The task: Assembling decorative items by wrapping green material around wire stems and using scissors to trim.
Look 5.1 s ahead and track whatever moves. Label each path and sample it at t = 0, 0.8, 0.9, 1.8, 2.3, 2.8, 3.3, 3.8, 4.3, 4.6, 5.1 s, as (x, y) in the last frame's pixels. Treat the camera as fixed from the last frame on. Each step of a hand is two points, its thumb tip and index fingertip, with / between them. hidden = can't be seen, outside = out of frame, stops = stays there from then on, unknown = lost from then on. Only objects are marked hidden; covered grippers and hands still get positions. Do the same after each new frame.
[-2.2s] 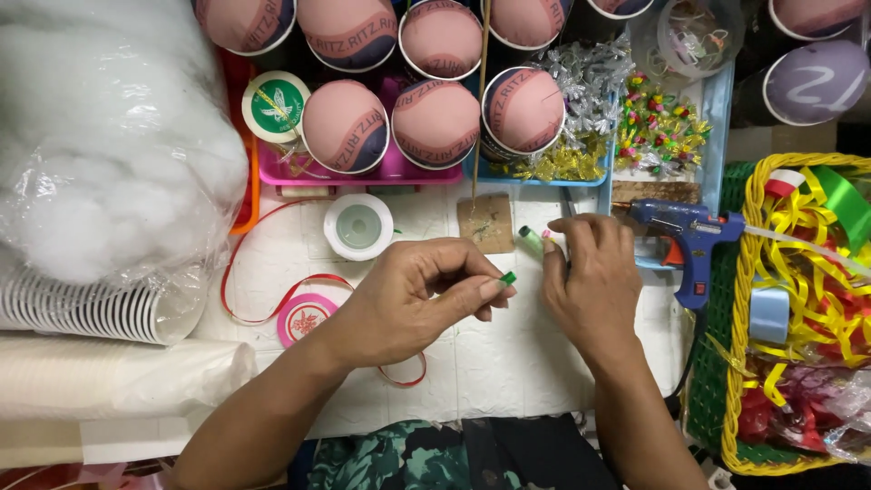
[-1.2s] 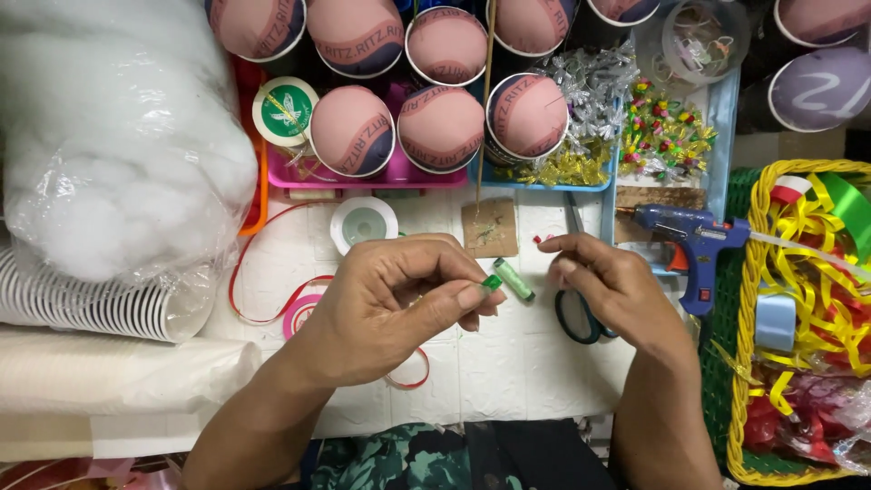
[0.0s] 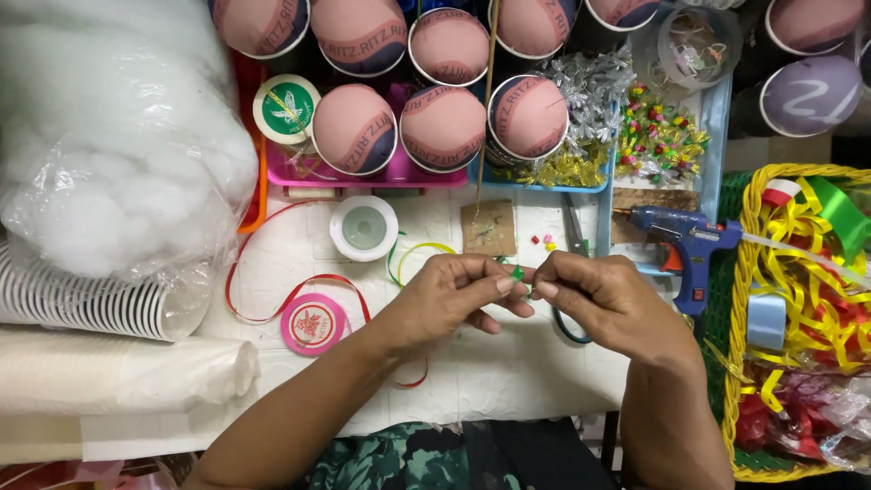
small green ribbon piece on wire stem: (517, 274) (514, 286) (514, 287) (513, 291) (507, 282) (521, 311) (507, 277) (501, 296) (510, 290) (502, 280) (511, 303)
left hand: (515, 282)/(523, 294) (508, 291)/(510, 303) (508, 291)/(509, 303) (505, 293)/(509, 301) (495, 290)/(502, 295) (505, 312)/(507, 324) (492, 278)/(493, 293) (490, 291)/(488, 301) (498, 289)/(497, 299) (487, 276)/(489, 289) (495, 298)/(493, 309)
right hand: (540, 282)/(544, 303) (528, 290)/(531, 288) (524, 288)/(528, 286) (524, 280)/(525, 291) (537, 279)/(535, 276) (513, 288)/(528, 303) (513, 289)/(519, 300) (517, 303)/(517, 309) (509, 275)/(510, 293) (513, 293)/(517, 309) (502, 277)/(506, 291)

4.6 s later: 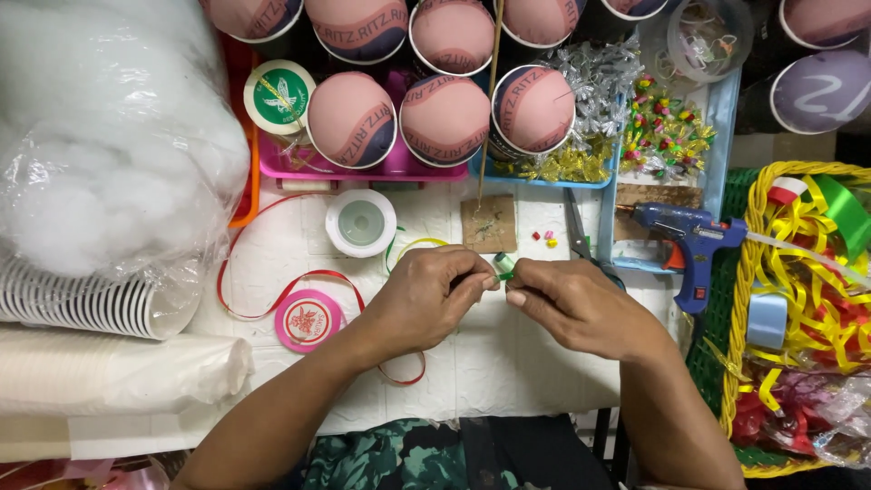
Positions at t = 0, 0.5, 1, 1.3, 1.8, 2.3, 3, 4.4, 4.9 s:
small green ribbon piece on wire stem: (505, 278) (515, 302) (498, 275) (514, 308) (497, 283) (499, 270) (499, 270) (489, 255) (487, 255)
left hand: (490, 275)/(491, 287) (498, 297)/(496, 309) (483, 273)/(484, 278) (497, 302)/(495, 308) (482, 278)/(481, 287) (483, 271)/(485, 282) (484, 278)/(492, 281) (479, 267)/(491, 262) (476, 261)/(490, 259)
right hand: (516, 291)/(519, 308) (505, 276)/(509, 290) (517, 299)/(520, 310) (507, 288)/(504, 292) (513, 300)/(517, 310) (498, 283)/(498, 300) (501, 264)/(497, 282) (499, 264)/(490, 268) (508, 261)/(501, 278)

